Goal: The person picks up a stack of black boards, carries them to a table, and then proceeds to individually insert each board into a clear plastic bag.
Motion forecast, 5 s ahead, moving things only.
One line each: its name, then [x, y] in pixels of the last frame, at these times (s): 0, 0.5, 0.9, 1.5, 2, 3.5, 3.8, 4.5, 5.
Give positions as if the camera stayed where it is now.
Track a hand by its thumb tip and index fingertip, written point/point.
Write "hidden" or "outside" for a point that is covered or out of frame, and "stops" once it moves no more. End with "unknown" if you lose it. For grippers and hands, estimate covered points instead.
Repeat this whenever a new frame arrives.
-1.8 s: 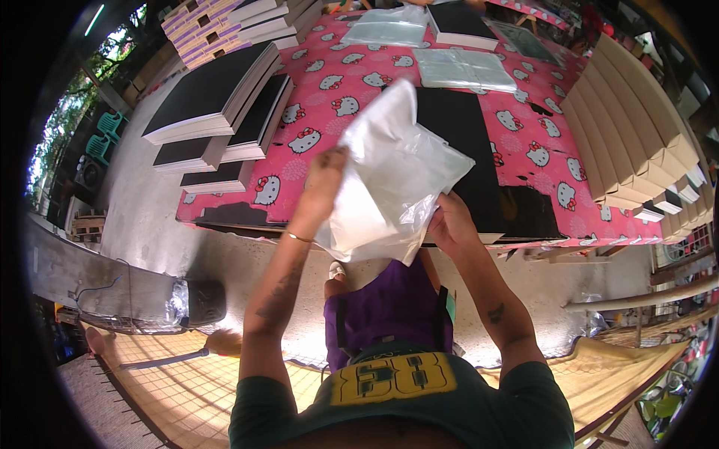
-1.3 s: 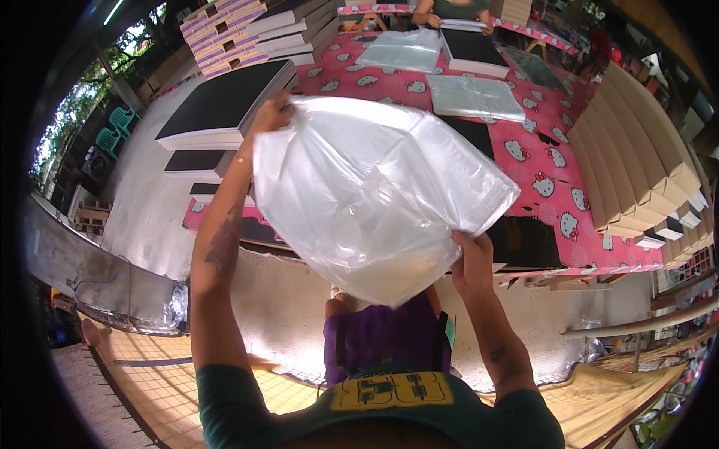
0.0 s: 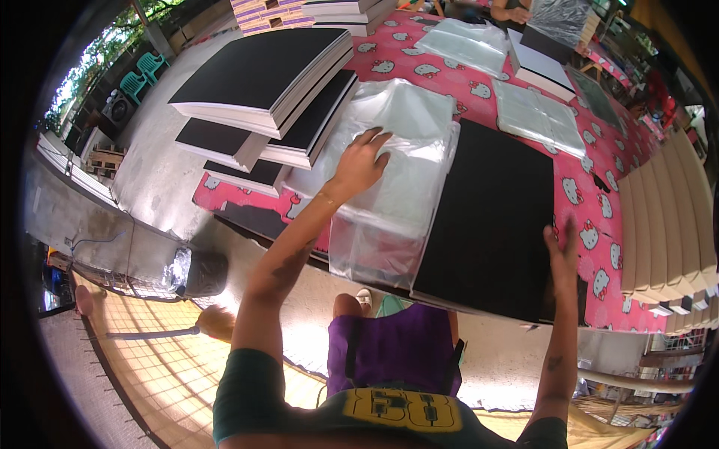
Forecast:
bundle of clear plastic bags: [388, 166] [396, 148] [388, 156] [389, 157] [406, 192] stops
stack of black-and-white boards: [489, 222] [497, 206] [497, 206] [486, 228] [537, 296] stops
clear plastic bag: hidden hidden hidden hidden [430, 269] [539, 318] [547, 313] [568, 296] [526, 336]
left hand: [385, 153]/[388, 138] [397, 76]/[397, 68] [406, 161]/[402, 130] [388, 217]/[379, 187] [463, 262]/[456, 239] [574, 301]/[593, 261] [574, 279]/[558, 272] [546, 266]/[542, 253] [505, 335]/[495, 341]
right hand: [546, 225]/[568, 209] [401, 181]/[397, 166] [405, 228]/[400, 197] [531, 267]/[533, 243] [479, 320]/[471, 277] [612, 302]/[554, 276] [624, 305]/[573, 271] [622, 296]/[631, 269] [541, 357]/[533, 352]

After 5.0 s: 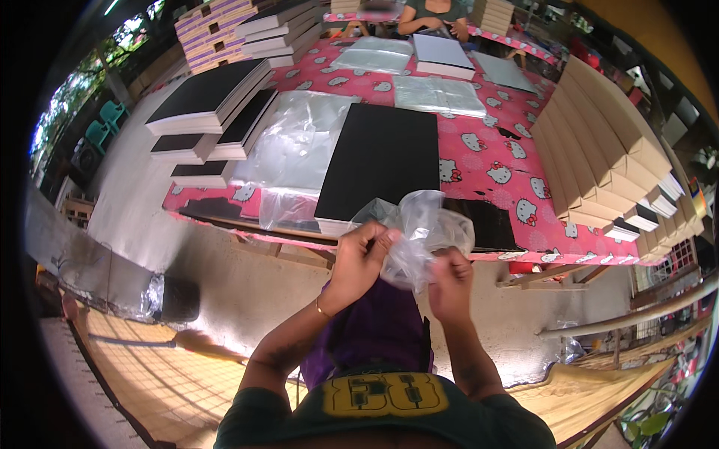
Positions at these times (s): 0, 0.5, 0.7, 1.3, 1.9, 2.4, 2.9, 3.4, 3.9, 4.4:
stack of black-and-white boards: [384, 166] [384, 166] [371, 173] stops
clear plastic bag: [418, 236] [446, 283] [423, 281] [404, 299] [399, 188] [349, 276] [386, 288] [361, 272] [364, 265] [381, 76]
black-and-white board: hidden hidden hidden hidden hidden [378, 180] [378, 180] [378, 180] [382, 195] [382, 82]
left hand: [393, 235]/[391, 246] [309, 231]/[310, 232] [317, 218]/[316, 225] [350, 284]/[329, 246] [310, 224]/[306, 205] [305, 278]/[314, 264] [298, 297]/[309, 300] [296, 251]/[298, 240] [291, 244]/[294, 237] [299, 109]/[307, 100]
right hand: [446, 257]/[437, 254] [478, 237]/[469, 243] [445, 230]/[423, 247] [396, 322]/[396, 309] [472, 251]/[477, 237] [444, 301]/[430, 297] [475, 274]/[445, 260] [429, 289]/[434, 281] [454, 270]/[457, 255] [464, 126]/[457, 116]

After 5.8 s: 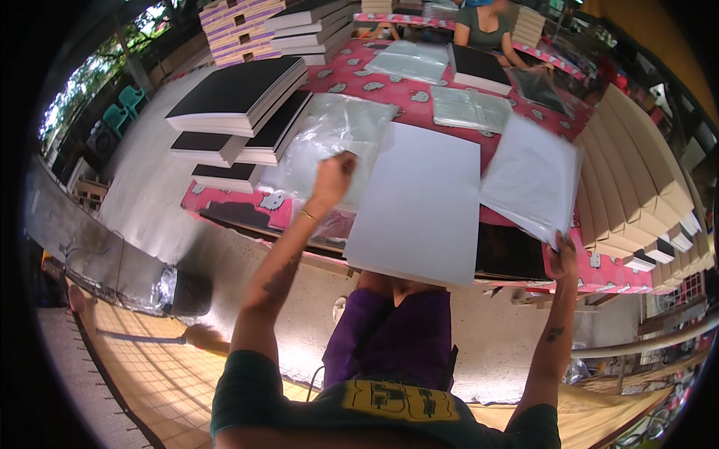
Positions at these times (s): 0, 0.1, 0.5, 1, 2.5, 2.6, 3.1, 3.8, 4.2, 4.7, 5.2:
clear plastic bag: hidden [326, 173] [329, 179] [398, 213] [446, 209] [443, 218] [434, 255] [459, 294] [393, 281] [408, 288] [423, 272]
black-and-white board: [418, 200] [418, 200] [418, 200] [418, 200] [418, 200] [418, 200] [418, 200] [418, 200] [418, 200] [430, 209] [443, 237]
left hand: [354, 166]/[356, 162] [325, 168]/[324, 156] [338, 171]/[335, 168] [413, 215]/[407, 219] [410, 231]/[415, 211] [398, 220]/[402, 211] [350, 231]/[357, 225] [378, 270]/[367, 261] [326, 246]/[331, 243] [340, 270]/[348, 257] [270, 232]/[279, 206]
right hand: [558, 232]/[557, 227] [559, 232]/[558, 228] [538, 227]/[544, 219] [438, 221]/[434, 216] [425, 228]/[415, 216] [416, 238]/[411, 226] [477, 258]/[473, 248] [523, 278]/[503, 278] [481, 312]/[469, 307] [473, 305]/[482, 273] [568, 269]/[553, 232]

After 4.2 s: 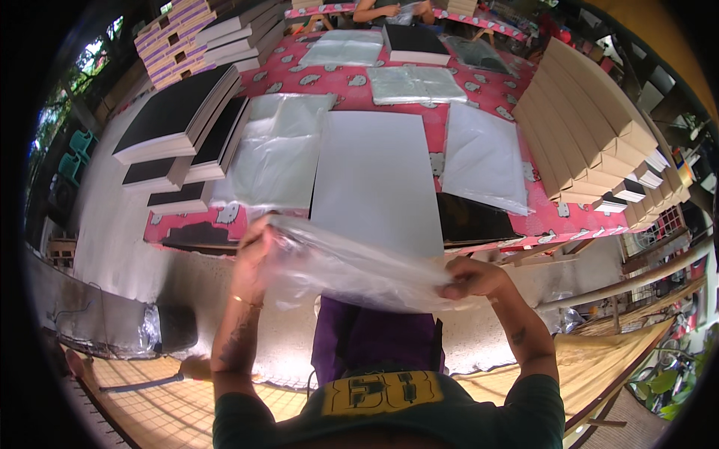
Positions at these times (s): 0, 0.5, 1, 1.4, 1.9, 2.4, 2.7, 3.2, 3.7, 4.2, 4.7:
clear plastic bag: [354, 269] [373, 276] [368, 261] [359, 82] [338, 65] [391, 62] [398, 59] [488, 139] [479, 156] stops
black-and-white board: [374, 182] [375, 190] [370, 218] [358, 85] [338, 65] [392, 62] [398, 59] [488, 139] [479, 156] stops
clear plastic bag: hidden hidden hidden hidden hidden hidden hidden hidden hidden [276, 231] [298, 262]
left hand: [282, 247]/[287, 243] [306, 268]/[311, 254] [224, 244]/[227, 216] [278, 159]/[283, 154] [288, 120]/[283, 104] [348, 86]/[346, 78] [358, 79]/[355, 70] [341, 174]/[346, 170] [269, 191]/[270, 190] [273, 245]/[274, 239] [335, 291]/[331, 286]
right hand: [455, 283]/[442, 280] [447, 277]/[450, 243] [534, 225]/[511, 189] [427, 144]/[422, 141] [457, 147]/[447, 149] [510, 136]/[519, 124] [528, 158]/[524, 144] [519, 177]/[525, 176] [517, 186]/[520, 183] [320, 284]/[312, 275] [355, 288]/[352, 253]

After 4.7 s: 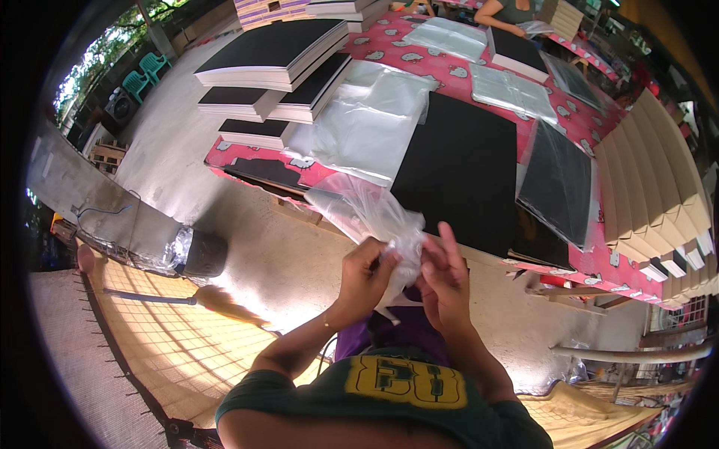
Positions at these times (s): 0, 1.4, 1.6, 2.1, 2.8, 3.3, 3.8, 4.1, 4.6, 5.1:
clear plastic bag: [376, 222] [444, 192] [467, 211] [464, 235] [486, 277] [472, 271] [442, 254] [453, 258] [461, 280] [488, 43]
black-and-white board: [461, 171] [461, 171] [461, 171] [461, 171] [461, 171] [461, 171] [474, 174] [477, 186] [476, 214] [479, 74]
left hand: [402, 262]/[400, 256] [405, 160]/[404, 162] [445, 189]/[442, 185] [392, 218]/[404, 214] [410, 241]/[416, 240] [378, 240]/[377, 243] [375, 224]/[381, 207] [379, 230]/[377, 233] [351, 236]/[354, 217] [380, 51]/[386, 44]
right hand: [426, 264]/[431, 231] [512, 231]/[510, 216] [487, 218]/[485, 204] [517, 246]/[515, 220] [529, 273]/[514, 264] [524, 287]/[506, 272] [500, 268]/[513, 247] [521, 270]/[530, 253] [542, 284]/[548, 269] [571, 97]/[566, 86]

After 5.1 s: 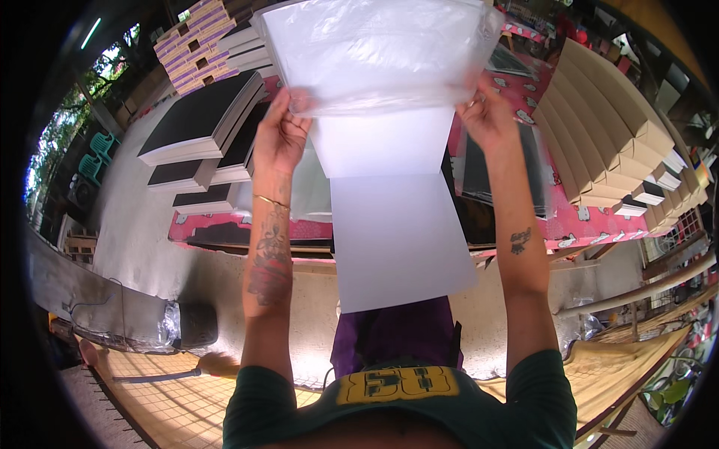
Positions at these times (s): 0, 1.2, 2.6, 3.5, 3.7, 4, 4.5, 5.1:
clear plastic bag: [380, 56] [559, 121] [489, 174] stops
black-and-white board: [380, 90] [559, 121] [489, 174] stops
clear plastic bag: hidden hidden [387, 211] [399, 251] [457, 273] [425, 283] [404, 290] [371, 87]
black-and-white board: [399, 238] [399, 238] [399, 238] [399, 238] [399, 238] [399, 238] [397, 208] [373, 105]
left hand: [283, 99]/[287, 91] [428, 178]/[432, 181] [363, 212]/[353, 194] [336, 262]/[333, 253] [377, 295]/[380, 281] [350, 306]/[352, 299] [340, 288]/[342, 277] [246, 131]/[257, 114]
right hand: [478, 78]/[472, 69] [544, 171]/[546, 162] [437, 202]/[432, 203] [489, 242]/[490, 226] [514, 253]/[492, 247] [501, 270]/[487, 275] [473, 278]/[476, 256] [508, 108]/[491, 92]

